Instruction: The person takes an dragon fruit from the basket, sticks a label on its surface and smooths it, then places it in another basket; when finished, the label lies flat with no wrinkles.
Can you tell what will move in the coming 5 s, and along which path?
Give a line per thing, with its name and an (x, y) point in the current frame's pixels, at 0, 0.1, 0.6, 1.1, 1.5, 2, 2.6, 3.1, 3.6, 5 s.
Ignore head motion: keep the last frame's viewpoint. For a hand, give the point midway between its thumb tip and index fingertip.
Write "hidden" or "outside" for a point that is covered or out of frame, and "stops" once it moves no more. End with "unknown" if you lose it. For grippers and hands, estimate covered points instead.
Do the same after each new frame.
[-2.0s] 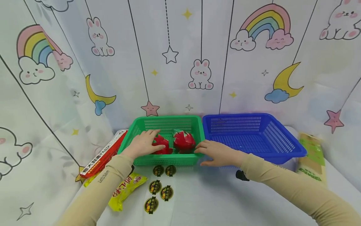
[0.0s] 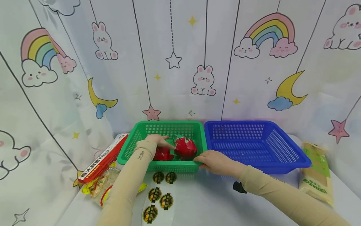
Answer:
red dragon fruit with green tips: (162, 154) (162, 154) (163, 155) (163, 153) (160, 150) (162, 148) (171, 155) (183, 166) (201, 189) (217, 214)
left hand: (173, 143) (173, 146) (172, 151) (172, 151) (170, 147) (174, 142) (184, 149) (196, 161) (215, 188) (228, 223)
right hand: (199, 167) (199, 166) (199, 167) (199, 167) (199, 167) (198, 167) (199, 167) (202, 167) (208, 177) (221, 213)

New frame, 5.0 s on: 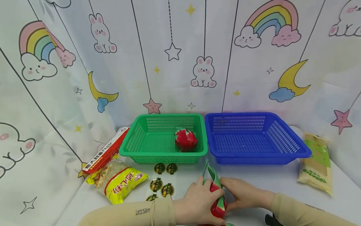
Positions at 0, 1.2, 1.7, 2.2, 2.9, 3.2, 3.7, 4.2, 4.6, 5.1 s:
white sheet of round stickers: (161, 189) (161, 189) (161, 189) (161, 189) (153, 198) (157, 200) (162, 186) (164, 180) stops
round black and gold label: (168, 190) (168, 190) (168, 190) (168, 190) (167, 199) (171, 208) (180, 194) (186, 185) (186, 181) (186, 180)
left hand: (227, 211) (225, 195) (190, 173) (159, 181) (161, 189) (167, 186) (177, 181) (181, 170) (180, 166) (181, 165)
right hand: (220, 201) (228, 189) (220, 179) (211, 181) (209, 182) (208, 182) (201, 183) (190, 183) (189, 178) (189, 178)

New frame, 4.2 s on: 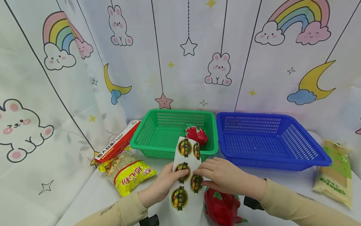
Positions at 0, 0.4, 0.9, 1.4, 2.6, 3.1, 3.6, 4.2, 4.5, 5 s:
white sheet of round stickers: (188, 181) (187, 181) (187, 179) (188, 179) (180, 176) (181, 188) (180, 195) (173, 194) (169, 194) (169, 193)
round black and gold label: (196, 183) (197, 179) (197, 178) (197, 178) (197, 179) (208, 177) (210, 177) stops
left hand: (190, 168) (190, 163) (191, 163) (190, 162) (180, 158) (181, 173) (181, 187) (169, 180) (168, 180) (167, 185)
right hand: (199, 181) (198, 177) (199, 176) (199, 175) (204, 182) (214, 180) (219, 180) stops

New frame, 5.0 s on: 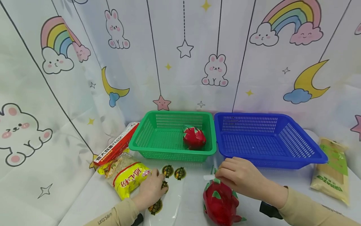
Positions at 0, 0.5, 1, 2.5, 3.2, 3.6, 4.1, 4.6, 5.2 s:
red dragon fruit with green tips: (220, 202) (220, 202) (220, 202) (215, 197) stops
round black and gold label: (209, 177) (211, 178) (213, 181) (225, 190) (216, 207) stops
left hand: (166, 186) (168, 185) (208, 188) (211, 181) (209, 180) (212, 172) (217, 188) (216, 187) (216, 185)
right hand: (218, 179) (220, 181) (222, 183) (234, 192) (223, 202) (222, 203) (222, 203) (222, 199) (220, 196)

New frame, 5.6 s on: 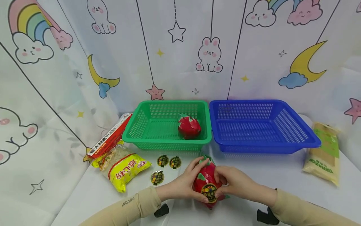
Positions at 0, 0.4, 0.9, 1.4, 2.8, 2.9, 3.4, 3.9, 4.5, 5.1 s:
left hand: (210, 179) (209, 180) (210, 180) (210, 178) (203, 174) (203, 175) (203, 175) (203, 177) (203, 177) (201, 177)
right hand: (218, 191) (218, 194) (217, 194) (214, 190) (213, 178) (214, 179) (218, 184) (216, 187) (215, 189) (212, 179)

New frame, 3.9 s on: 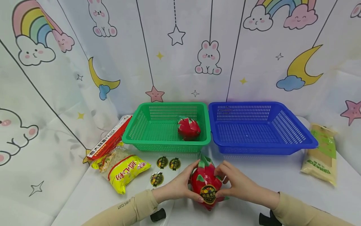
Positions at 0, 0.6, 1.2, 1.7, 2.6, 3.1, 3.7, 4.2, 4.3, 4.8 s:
red dragon fruit with green tips: (206, 185) (206, 184) (206, 184) (206, 184) (212, 194) (214, 196) (214, 184) (217, 175) (218, 174) (219, 166)
round black and gold label: (209, 195) (209, 194) (209, 194) (210, 194) (221, 204) (226, 212) (227, 203) (229, 193) (229, 192) (229, 184)
left hand: (203, 178) (203, 178) (200, 178) (201, 178) (203, 189) (203, 196) (206, 187) (210, 178) (211, 177) (211, 170)
right hand: (216, 188) (215, 189) (211, 180) (210, 177) (209, 193) (209, 203) (212, 194) (216, 184) (217, 183) (217, 175)

